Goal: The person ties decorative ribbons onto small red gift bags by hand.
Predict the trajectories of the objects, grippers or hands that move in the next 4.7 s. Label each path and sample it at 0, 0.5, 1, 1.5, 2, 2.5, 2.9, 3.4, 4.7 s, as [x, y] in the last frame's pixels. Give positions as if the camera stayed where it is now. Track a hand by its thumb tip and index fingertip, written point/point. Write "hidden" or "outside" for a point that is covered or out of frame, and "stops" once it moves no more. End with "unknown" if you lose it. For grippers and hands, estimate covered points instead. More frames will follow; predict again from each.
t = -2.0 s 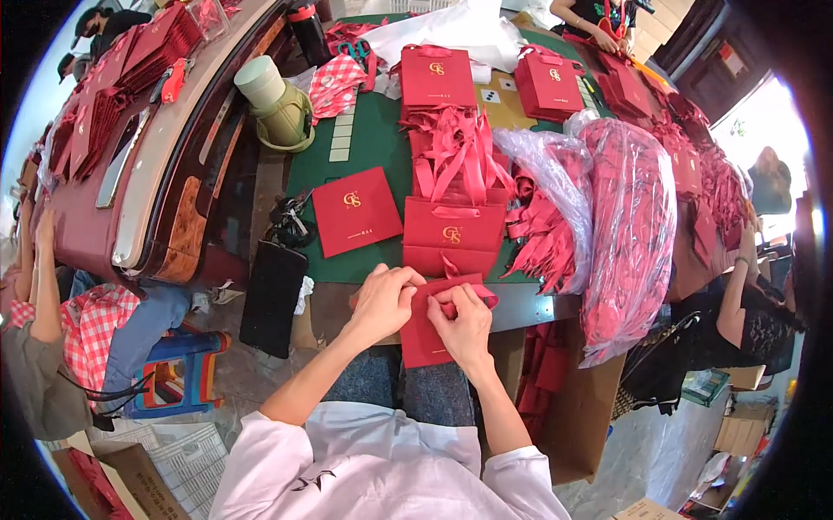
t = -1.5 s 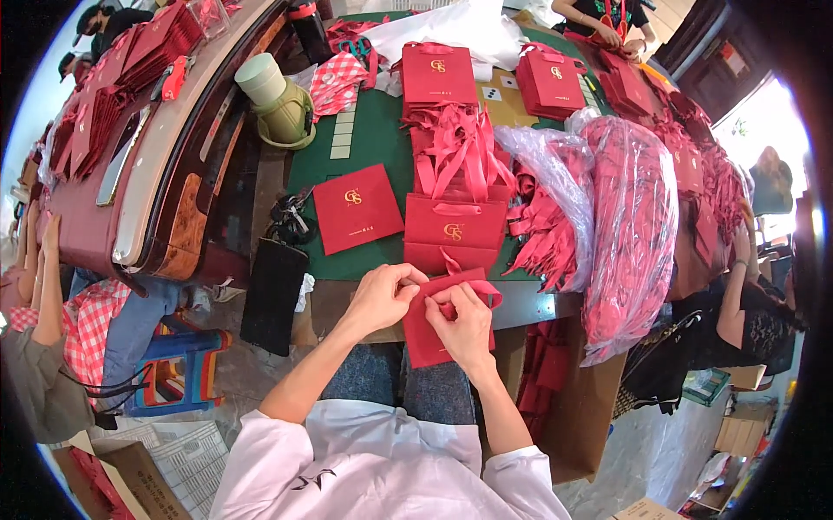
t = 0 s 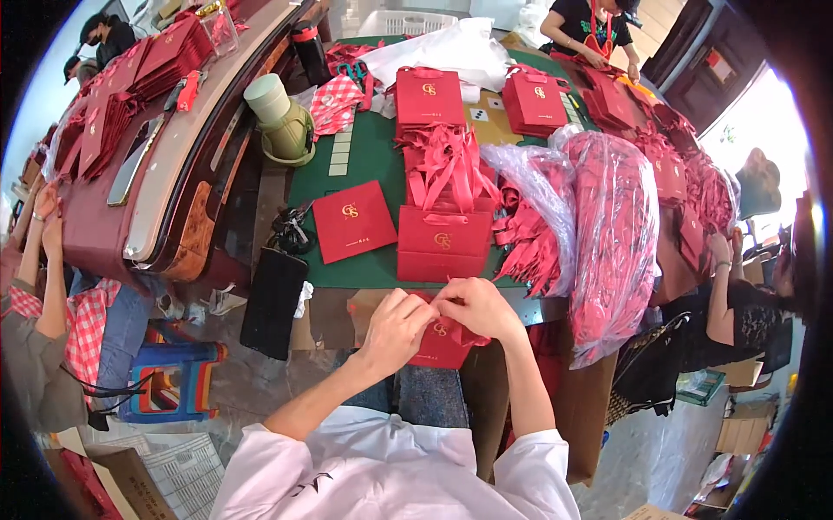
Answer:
red gift bag with gold logo: [440, 338] [439, 339] [427, 345] [427, 355] [433, 350] [448, 339] [440, 345] [420, 322] [430, 338]
red satin ribbon: [466, 335] [465, 333] [450, 336] [444, 343] [453, 347] [475, 291] [473, 288] [424, 277] [403, 279]
left hand: [427, 319]/[432, 314] [428, 316]/[431, 314] [420, 299]/[412, 292] [431, 302]/[424, 296] [439, 305]/[435, 302] [437, 352]/[428, 318] [422, 356]/[416, 320] [435, 375]/[431, 326] [427, 317]/[429, 303]
right hand: [438, 305]/[436, 304] [433, 292]/[432, 294] [448, 279]/[460, 283] [449, 293]/[455, 288] [450, 295]/[450, 289] [492, 265]/[489, 264] [500, 254]/[504, 248] [443, 302]/[446, 280] [443, 317]/[449, 317]

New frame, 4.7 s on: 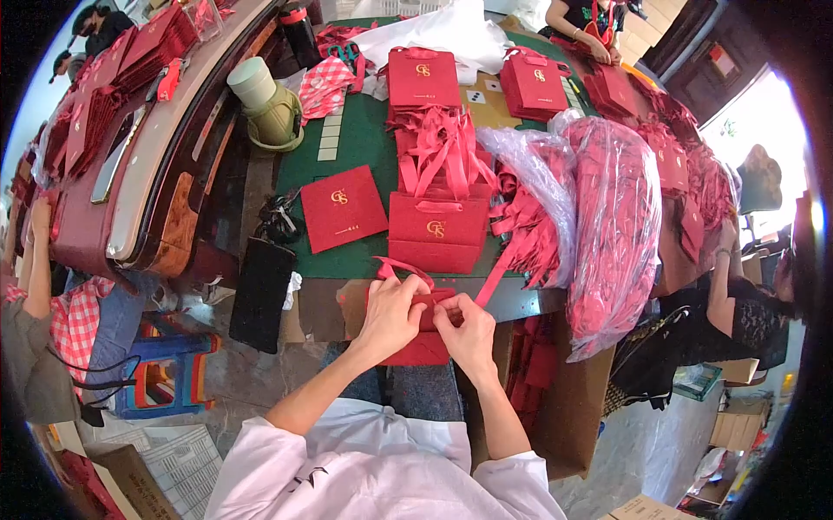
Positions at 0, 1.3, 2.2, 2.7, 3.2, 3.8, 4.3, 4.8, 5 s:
red gift bag with gold logo: [424, 330] [415, 336] [416, 328] [408, 334] [427, 333] [416, 340] [425, 340] stops
red satin ribbon: [397, 268] [411, 276] [403, 273] [387, 271] [397, 275] [409, 279] stops
red satin ribbon: [493, 279] [497, 274] [465, 312] [485, 300] [451, 297] [462, 307] [470, 320] [479, 320] [444, 312]
left hand: [421, 308]/[423, 293] [439, 327]/[440, 321] [423, 308]/[416, 299] [419, 310]/[413, 299] [421, 300]/[420, 287] [405, 318]/[406, 303] [408, 317]/[410, 310] [417, 318]/[418, 311] [421, 322]/[417, 311]
right hand: [439, 308]/[445, 308] [450, 309]/[444, 306] [473, 323]/[456, 328] [570, 292]/[560, 276] [464, 320]/[461, 307] [426, 321]/[431, 319] [417, 321]/[425, 321] [422, 323]/[433, 316] [431, 322]/[441, 306]

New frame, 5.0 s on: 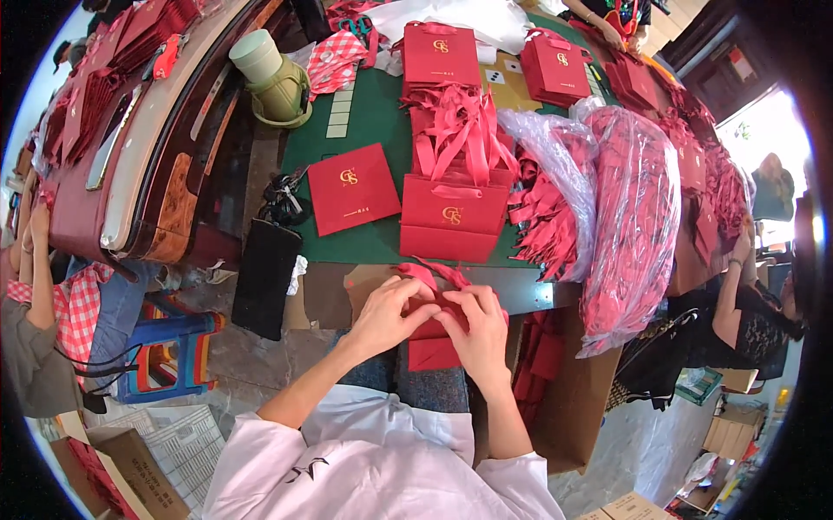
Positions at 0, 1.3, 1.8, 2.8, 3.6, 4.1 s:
red gift bag with gold logo: [437, 334] [449, 350] [449, 350] [447, 345] [457, 324] [453, 235]
red satin ribbon: [424, 270] hidden hidden [440, 268] [478, 263] [444, 184]
red satin ribbon: [456, 302] [458, 347] [458, 348] [462, 339] [502, 260] [469, 189]
left hand: [431, 311]/[427, 299] [444, 305]/[433, 291] [451, 291]/[441, 285] [458, 301]/[453, 294] [428, 312]/[426, 274] [423, 230]/[402, 194]
right hand: [442, 312]/[453, 296] [455, 273]/[452, 269] [460, 269]/[469, 269] [469, 285]/[466, 283] [538, 231]/[533, 219] [454, 266]/[485, 230]

